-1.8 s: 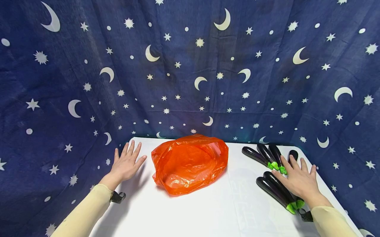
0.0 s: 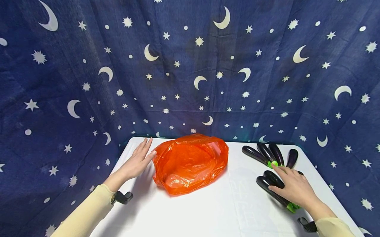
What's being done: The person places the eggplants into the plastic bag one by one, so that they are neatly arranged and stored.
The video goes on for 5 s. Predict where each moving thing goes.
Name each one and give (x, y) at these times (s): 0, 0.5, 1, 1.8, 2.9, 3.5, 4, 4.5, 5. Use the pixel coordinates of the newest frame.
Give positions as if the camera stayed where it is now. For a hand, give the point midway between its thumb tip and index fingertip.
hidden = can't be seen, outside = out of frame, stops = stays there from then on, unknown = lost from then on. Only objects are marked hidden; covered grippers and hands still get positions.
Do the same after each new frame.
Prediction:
dark purple eggplant with green stem: (273, 192) (273, 192) (274, 193) (268, 195) (260, 196) (260, 195) (260, 195) (255, 191) (236, 176)
left hand: (153, 146) (158, 147) (163, 152) (163, 154) (168, 155) stops
right hand: (272, 177) (271, 180) (275, 186) (269, 190) (263, 195) (262, 193) (262, 193) (257, 188) (240, 173)

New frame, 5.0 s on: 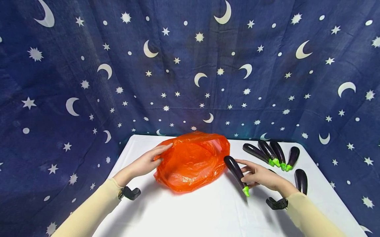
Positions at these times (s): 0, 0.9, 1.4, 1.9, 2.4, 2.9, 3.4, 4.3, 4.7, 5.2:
dark purple eggplant with green stem: (236, 174) (201, 162) (179, 156) (168, 162) (165, 165) stops
right hand: (240, 171) (204, 159) (181, 154) (169, 156) (165, 157) (168, 157) (177, 157) (213, 166) (243, 163) (267, 161)

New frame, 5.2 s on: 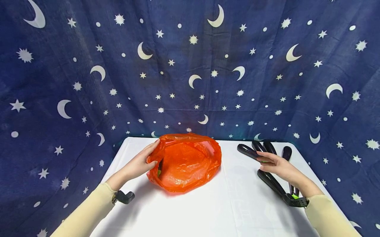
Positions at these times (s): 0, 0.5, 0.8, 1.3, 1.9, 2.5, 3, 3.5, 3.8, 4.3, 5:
right hand: (261, 161) (271, 169) (273, 174) (275, 178) stops

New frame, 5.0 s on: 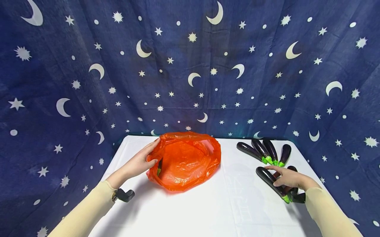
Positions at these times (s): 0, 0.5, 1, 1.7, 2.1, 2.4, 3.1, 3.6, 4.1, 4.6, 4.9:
dark purple eggplant with green stem: (273, 183) (270, 182) (263, 173) (249, 166) (238, 163) (228, 163) (204, 164) (181, 160) (172, 156) (167, 156) (166, 157)
right hand: (272, 178) (270, 176) (263, 167) (252, 160) (241, 157) (230, 158) (206, 157) (182, 154) (173, 152) (169, 151) (167, 153)

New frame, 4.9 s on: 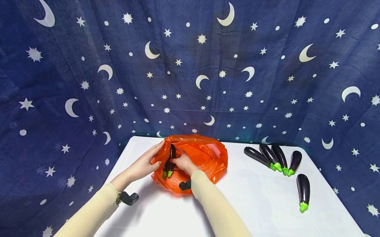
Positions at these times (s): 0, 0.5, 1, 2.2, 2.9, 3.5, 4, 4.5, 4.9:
right hand: (173, 155) (172, 158) (176, 157) (210, 166) (251, 162) (284, 163) (303, 165) (308, 169) (311, 173)

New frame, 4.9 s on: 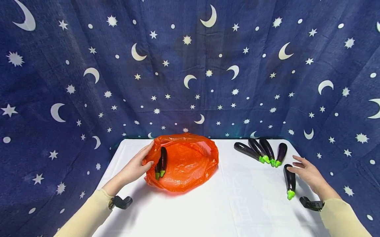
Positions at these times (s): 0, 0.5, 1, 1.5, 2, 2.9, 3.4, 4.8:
right hand: (295, 162) (295, 167) (296, 173) (296, 176) stops

